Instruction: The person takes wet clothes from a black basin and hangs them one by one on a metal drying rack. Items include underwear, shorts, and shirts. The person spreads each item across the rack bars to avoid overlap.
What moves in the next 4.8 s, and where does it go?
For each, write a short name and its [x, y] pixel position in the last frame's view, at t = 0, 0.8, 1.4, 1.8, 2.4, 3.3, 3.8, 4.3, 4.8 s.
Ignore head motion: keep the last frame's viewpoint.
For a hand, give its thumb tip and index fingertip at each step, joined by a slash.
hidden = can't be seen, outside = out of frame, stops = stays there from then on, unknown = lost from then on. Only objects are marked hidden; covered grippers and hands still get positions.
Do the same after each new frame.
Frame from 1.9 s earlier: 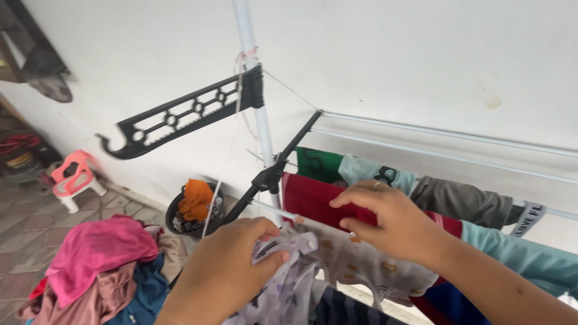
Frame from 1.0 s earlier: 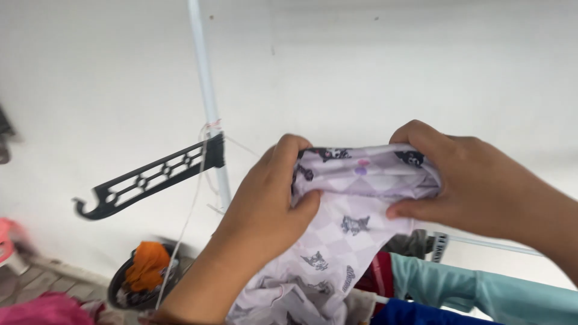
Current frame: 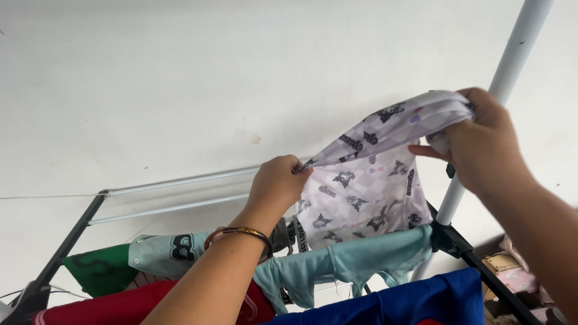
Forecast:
lilac checkered cartoon-print garment: [366, 176] [345, 224] stops
left hand: [308, 172]/[303, 182] [315, 213]/[314, 213] [305, 220]/[299, 217] [298, 221]/[298, 216] [294, 222]/[296, 218] stops
right hand: [449, 124]/[439, 101] [367, 205]/[368, 205] [399, 203]/[388, 197] [404, 202]/[394, 199] [403, 200]/[395, 200] [397, 195]/[395, 194] [399, 198]/[394, 198] [402, 199]/[394, 200] [408, 197]/[397, 201]

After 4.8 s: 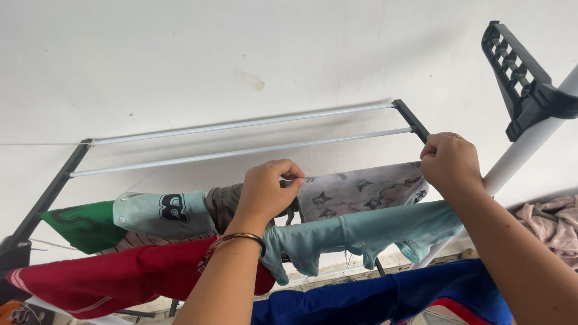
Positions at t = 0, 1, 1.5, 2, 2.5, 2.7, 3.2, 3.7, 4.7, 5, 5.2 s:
left hand: [298, 183]/[301, 182] [20, 322]/[38, 300] unknown
right hand: [438, 162]/[423, 165] [270, 170]/[282, 173] outside outside outside outside outside outside unknown

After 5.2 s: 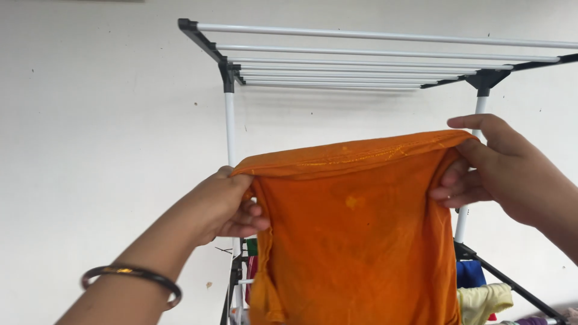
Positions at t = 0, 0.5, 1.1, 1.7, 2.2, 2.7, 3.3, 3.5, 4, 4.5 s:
orange shirt: [354, 230] [360, 188] [326, 182] [299, 211] [293, 239] [296, 234] [300, 231] [300, 231] [300, 231] hidden
left hand: [245, 176]/[250, 183] [309, 150]/[306, 145] [288, 165]/[290, 159] [277, 205]/[269, 191] [264, 224]/[262, 224] [252, 226]/[250, 228] [275, 235]/[268, 234] [287, 247]/[277, 246] [166, 313]/[157, 310] outside
right hand: [463, 136]/[451, 133] [428, 119]/[416, 119] [361, 142]/[355, 141] [311, 201]/[319, 184] [322, 231]/[320, 231] [335, 228]/[334, 222] [350, 221]/[348, 221] [361, 225]/[358, 226] [279, 260]/[268, 276] outside

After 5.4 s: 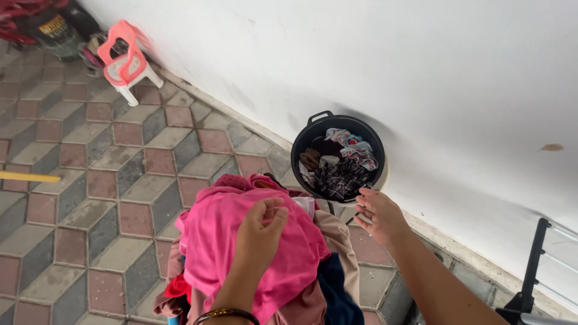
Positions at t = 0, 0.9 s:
dark plaid garment: [341, 178] [351, 162]
left hand: [284, 212]/[283, 203] [327, 201]/[315, 187]
right hand: [367, 197]/[363, 190] [368, 151]/[370, 149]

